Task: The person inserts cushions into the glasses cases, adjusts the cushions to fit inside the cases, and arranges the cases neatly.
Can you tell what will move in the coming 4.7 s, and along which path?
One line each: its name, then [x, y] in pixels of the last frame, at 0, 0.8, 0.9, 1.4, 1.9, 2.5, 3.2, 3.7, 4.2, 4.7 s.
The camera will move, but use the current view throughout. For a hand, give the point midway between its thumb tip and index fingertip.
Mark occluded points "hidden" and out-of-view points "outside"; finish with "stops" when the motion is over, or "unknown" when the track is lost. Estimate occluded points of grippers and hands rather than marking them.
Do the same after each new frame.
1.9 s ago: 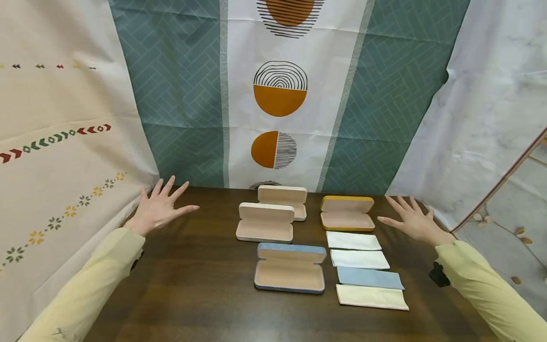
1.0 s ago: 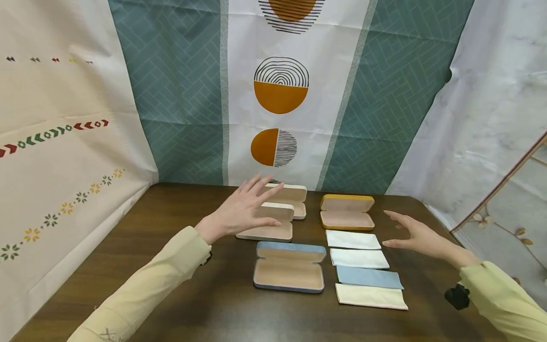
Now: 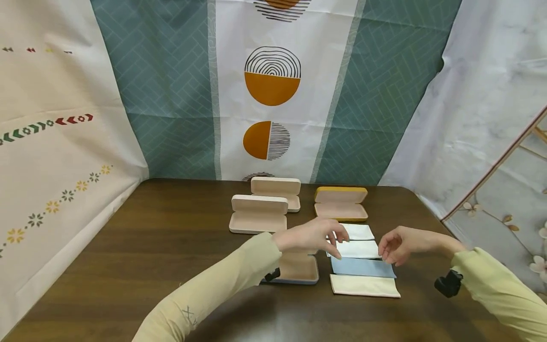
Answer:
pale yellow folded cloth: [365, 286] [367, 285] [367, 285] [367, 285] [366, 285] [363, 279] [343, 261] [309, 253] [291, 254] [288, 260]
left hand: [342, 251] [341, 283] [341, 283] [337, 284] [338, 279] [335, 271] [314, 258] [282, 249] [262, 252] [257, 257]
right hand: [383, 258] [388, 277] [388, 278] [390, 282] [390, 280] [388, 273] [369, 257] [339, 250] [322, 253] [319, 258]

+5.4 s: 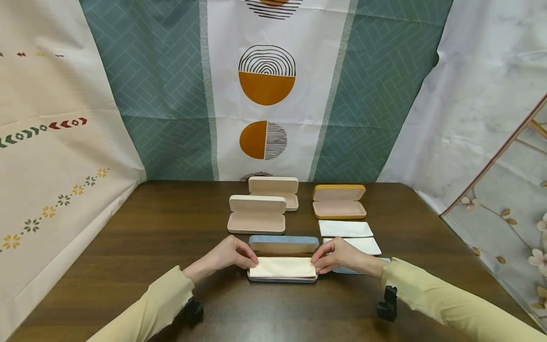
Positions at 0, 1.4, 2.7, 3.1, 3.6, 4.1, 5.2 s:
blue glasses case: [283, 258] [283, 258] [278, 256] [278, 253] [278, 248] stops
pale yellow folded cloth: [283, 268] [281, 266] [279, 254] stops
left hand: [254, 266] [247, 257] [251, 240] [252, 238] stops
right hand: [311, 265] [313, 263] [311, 244] [310, 243] [308, 240] [309, 242] [308, 237]

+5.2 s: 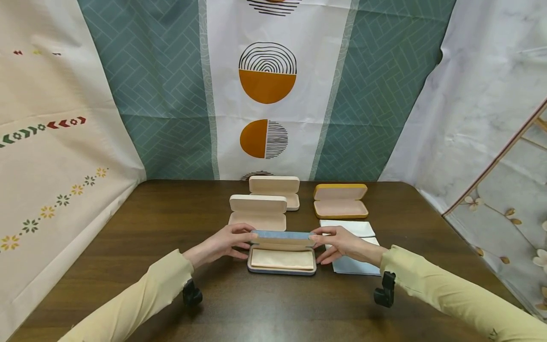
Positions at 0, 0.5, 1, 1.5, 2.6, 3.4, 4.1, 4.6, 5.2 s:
blue glasses case: [282, 252] [280, 247] [280, 248] [280, 249] [279, 246] [279, 247] [279, 247] [261, 247] [212, 247]
left hand: [253, 235] [253, 231] [252, 234] [252, 234] [253, 233] [252, 242] [252, 243] [234, 243] [185, 243]
right hand: [309, 237] [307, 233] [306, 237] [306, 236] [304, 234] [304, 243] [303, 243] [285, 243] [238, 243]

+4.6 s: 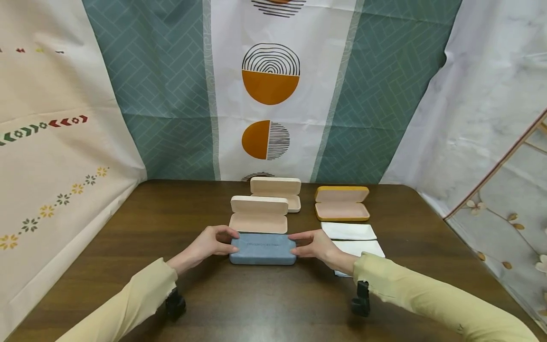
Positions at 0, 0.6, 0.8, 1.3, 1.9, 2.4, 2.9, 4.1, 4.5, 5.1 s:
blue glasses case: [263, 249] [213, 249] [200, 246] [177, 234] [176, 216] stops
left hand: [235, 245] [186, 244] [172, 241] [152, 228] [149, 212] [152, 206] [148, 199] [262, 182] [306, 213] [339, 253]
right hand: [287, 246] [239, 245] [226, 242] [203, 230] [199, 213] [200, 208] [197, 198] [286, 177] [325, 209] [361, 252]

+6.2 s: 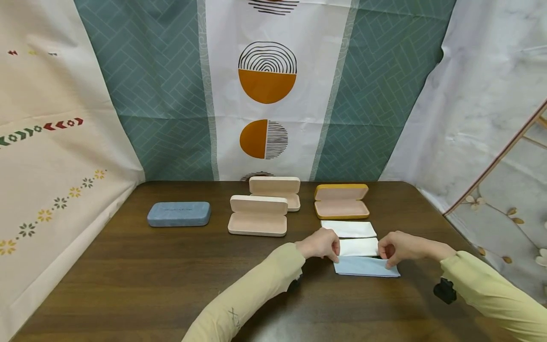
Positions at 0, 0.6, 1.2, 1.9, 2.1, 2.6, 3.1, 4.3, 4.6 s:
light blue folded cloth: [367, 267] [355, 247] [325, 231] [285, 225] [274, 223] [257, 222] stops
left hand: [335, 260] [326, 242] [297, 226] [262, 219] [250, 218] [234, 218] [234, 217] [228, 207] [230, 201]
right hand: [385, 265] [376, 243] [346, 227] [306, 224] [294, 223] [278, 220] [275, 220] [284, 206] [282, 203]

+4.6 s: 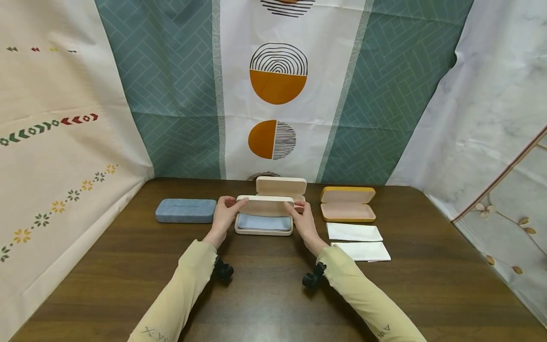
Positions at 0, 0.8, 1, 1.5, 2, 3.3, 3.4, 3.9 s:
left hand: [238, 199] [246, 201] [247, 201] [246, 203] [245, 206] [244, 213] stops
right hand: [289, 204] [284, 201] [283, 201] [283, 205] [283, 207] [283, 213] stops

